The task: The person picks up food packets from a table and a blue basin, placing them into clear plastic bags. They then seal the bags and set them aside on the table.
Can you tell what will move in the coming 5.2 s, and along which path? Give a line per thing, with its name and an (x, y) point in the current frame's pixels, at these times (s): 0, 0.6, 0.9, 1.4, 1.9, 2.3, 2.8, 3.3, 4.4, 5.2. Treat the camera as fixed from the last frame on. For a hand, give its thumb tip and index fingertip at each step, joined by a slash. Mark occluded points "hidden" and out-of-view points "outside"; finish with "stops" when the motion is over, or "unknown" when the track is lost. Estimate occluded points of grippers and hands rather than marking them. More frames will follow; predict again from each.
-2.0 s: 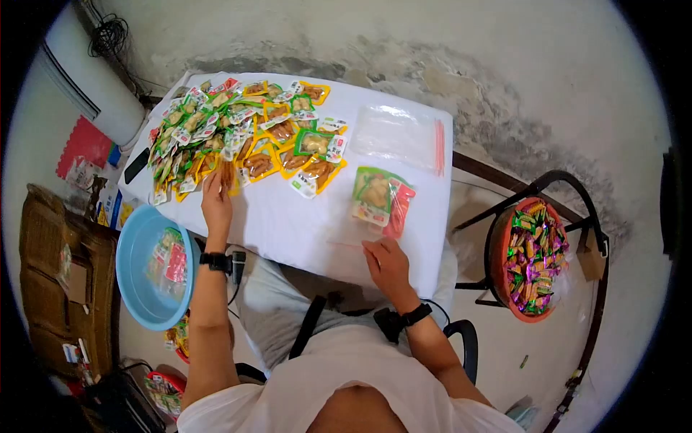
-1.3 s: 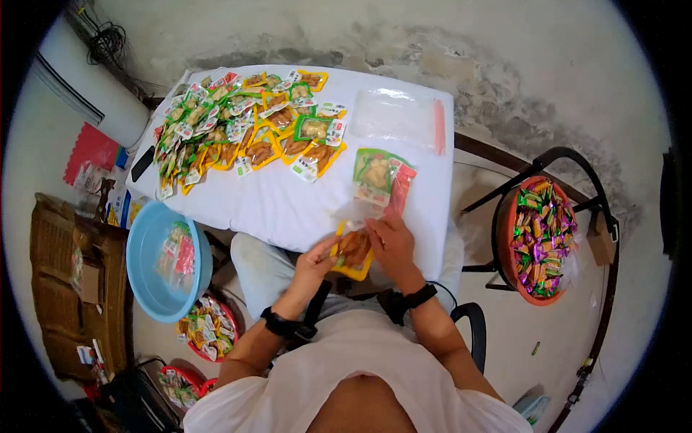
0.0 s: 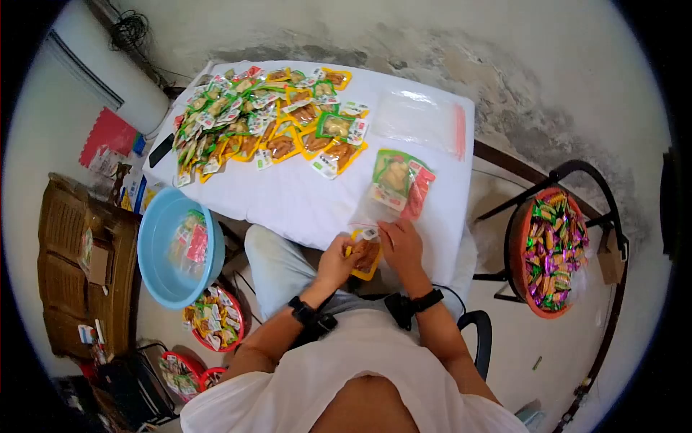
yellow snack packet: (364, 252) (302, 214) (311, 207) (306, 212) (342, 258) (370, 237) (401, 194) (411, 190) (414, 190) (410, 234)
clear zip bag with green and red packets: (398, 189) (394, 191) (393, 192) (395, 192) (398, 193) (402, 191) (401, 192) (404, 191) (403, 191) (411, 222)
left hand: (356, 252)/(351, 241) (294, 220)/(293, 210) (299, 203)/(277, 188) (287, 211)/(288, 202) (320, 272)/(325, 257) (359, 252)/(361, 236) (390, 216)/(403, 212) (404, 207)/(411, 203) (361, 226)/(375, 210) (370, 184)/(371, 181)
right hand: (380, 231)/(380, 222) (381, 229)/(383, 223) (383, 230)/(383, 223) (384, 230)/(385, 223) (382, 229)/(383, 222) (389, 228)/(388, 219) (387, 230)/(387, 222) (390, 229)/(391, 222) (418, 236)/(421, 223) (453, 203)/(450, 193)

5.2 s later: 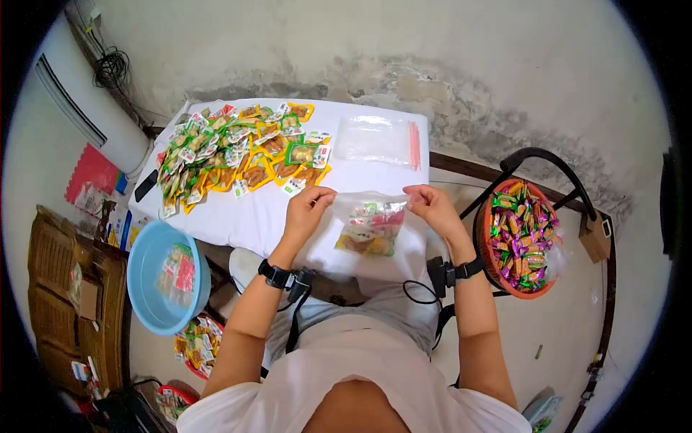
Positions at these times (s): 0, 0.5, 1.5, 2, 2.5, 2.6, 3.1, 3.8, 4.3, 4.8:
yellow snack packet: (373, 236) hidden hidden hidden hidden hidden hidden hidden (162, 285) hidden
clear zip bag with green and red packets: (371, 223) (367, 224) (364, 227) (363, 228) (365, 229) (374, 227) (328, 243) (147, 288) (168, 288) (162, 283)
left hand: (331, 195)/(332, 193) (322, 189)/(330, 193) (348, 199)/(344, 198) (359, 204)/(356, 202) (355, 209)/(352, 206) (362, 209)/(360, 204) (316, 221)/(315, 220) (120, 278)/(123, 281) (169, 260)/(170, 262) (143, 275)/(146, 277)
right hand: (406, 202)/(403, 195) (409, 199)/(411, 200) (382, 208)/(385, 191) (374, 203)/(376, 202) (409, 204)/(411, 201) (411, 205)/(415, 202) (400, 203)/(402, 203) (327, 223)/(329, 223) (303, 231)/(305, 230) unknown

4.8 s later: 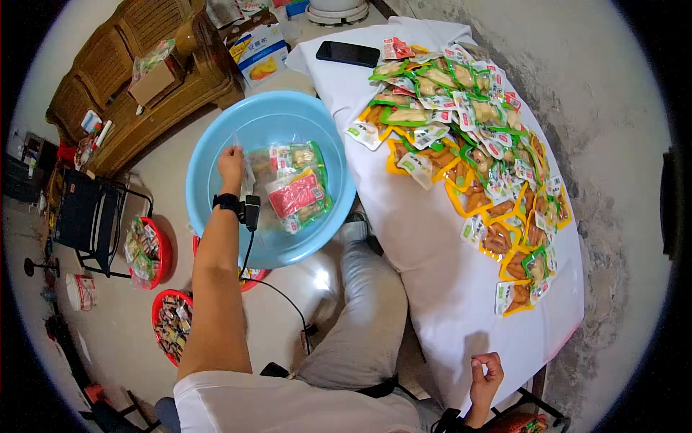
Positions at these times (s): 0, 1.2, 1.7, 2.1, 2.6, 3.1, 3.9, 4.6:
clear zip bag with green and red packets: (254, 171) (261, 173) (270, 167) stops
clear zip bag: hidden hidden hidden hidden hidden (569, 330) (568, 326) (537, 359)
left hand: (240, 143)/(241, 147) (224, 187)/(223, 191) (248, 174)/(233, 160) (250, 166)/(242, 177) (264, 165)/(256, 151) (496, 340)/(511, 321) (482, 358)/(495, 350) (514, 361)/(513, 344)

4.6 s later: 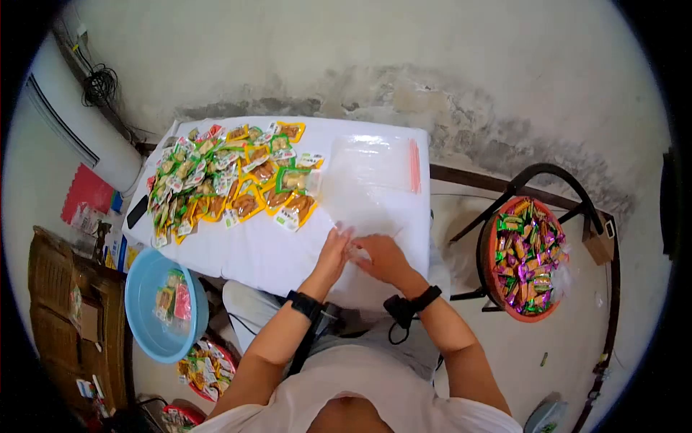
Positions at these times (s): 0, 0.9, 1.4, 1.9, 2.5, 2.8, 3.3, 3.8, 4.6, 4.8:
clear zip bag: (351, 206) (368, 227) (358, 237) (359, 225) (363, 226) (356, 229) (354, 236) (353, 238) (347, 237) (344, 241)
yellow snack packet: (296, 211) (296, 211) (296, 211) (296, 211) (296, 211) (298, 204) (286, 225) (321, 281) (326, 275) (336, 265)
left hand: (343, 229)/(343, 221) (338, 219)/(345, 209) (348, 251)/(350, 252) (336, 256)/(337, 252) (326, 266)/(323, 257) (291, 217)/(273, 213) (269, 230)/(263, 227) (299, 287)/(302, 275) (306, 278)/(309, 266) (315, 277)/(319, 263)
right hand: (357, 259)/(356, 246) (372, 266)/(374, 264) (358, 263)/(361, 261) (368, 250)/(370, 249) (368, 257)/(369, 253) (360, 262)/(361, 259) (357, 262)/(360, 260) (350, 264)/(351, 261) (348, 268)/(345, 264) (339, 273)/(336, 270)

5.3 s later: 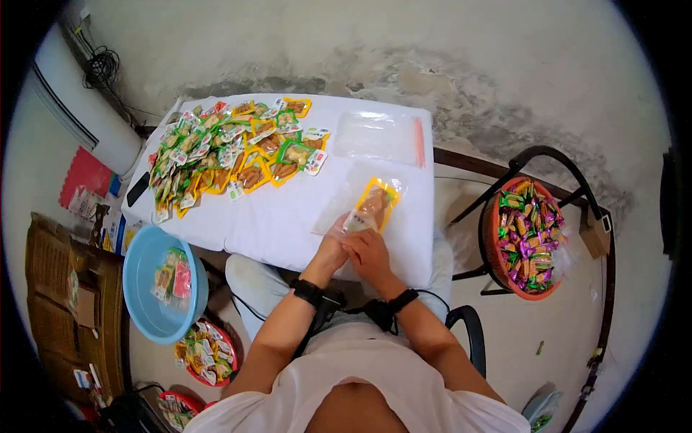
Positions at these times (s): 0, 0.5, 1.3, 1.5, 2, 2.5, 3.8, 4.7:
clear zip bag: (362, 201) (382, 201) (369, 205) (369, 205) (373, 205) (374, 209) (380, 205) (374, 197)
yellow snack packet: (372, 207) (395, 204) (396, 197) stops
green snack packet: (302, 156) (302, 156) (302, 156) (302, 156) (293, 168) (309, 253) (377, 194) (366, 184)
left hand: (355, 226)/(357, 208) (379, 214)/(380, 205) (344, 245)/(348, 233) (298, 187)/(303, 183) (296, 179)/(291, 176) (288, 257)/(292, 247) (374, 218)/(370, 197) (382, 210)/(384, 190)
right hand: (346, 246)/(345, 240) (358, 239)/(356, 234) (367, 238)/(366, 233) (364, 238)/(363, 235) (367, 237)/(367, 232) (362, 233)/(362, 230) (363, 239)/(364, 234) (371, 237)/(370, 233)

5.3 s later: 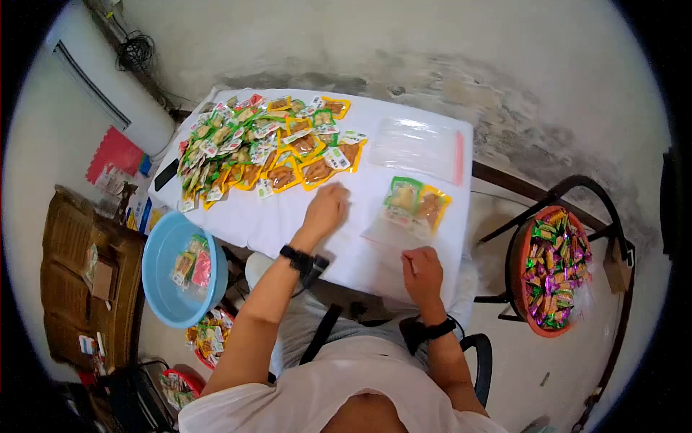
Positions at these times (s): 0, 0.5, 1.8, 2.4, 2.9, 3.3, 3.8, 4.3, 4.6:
yellow snack packet: (323, 168) (333, 190) (319, 188) stops
green snack packet: hidden hidden (242, 156) (258, 196) (286, 211) (314, 191) (309, 192) stops
left hand: (344, 201)/(345, 195) (335, 216)/(338, 203) (248, 155)/(249, 157) (249, 202)/(248, 195) (274, 217)/(274, 209) (298, 189)/(299, 182) (292, 189)/(291, 183) stops
right hand: (405, 256)/(407, 254) (406, 257)/(408, 254) (401, 253)/(401, 251) (395, 255)/(398, 252) (394, 256)/(396, 253) (394, 255)/(396, 252) (392, 254)/(393, 251) stops

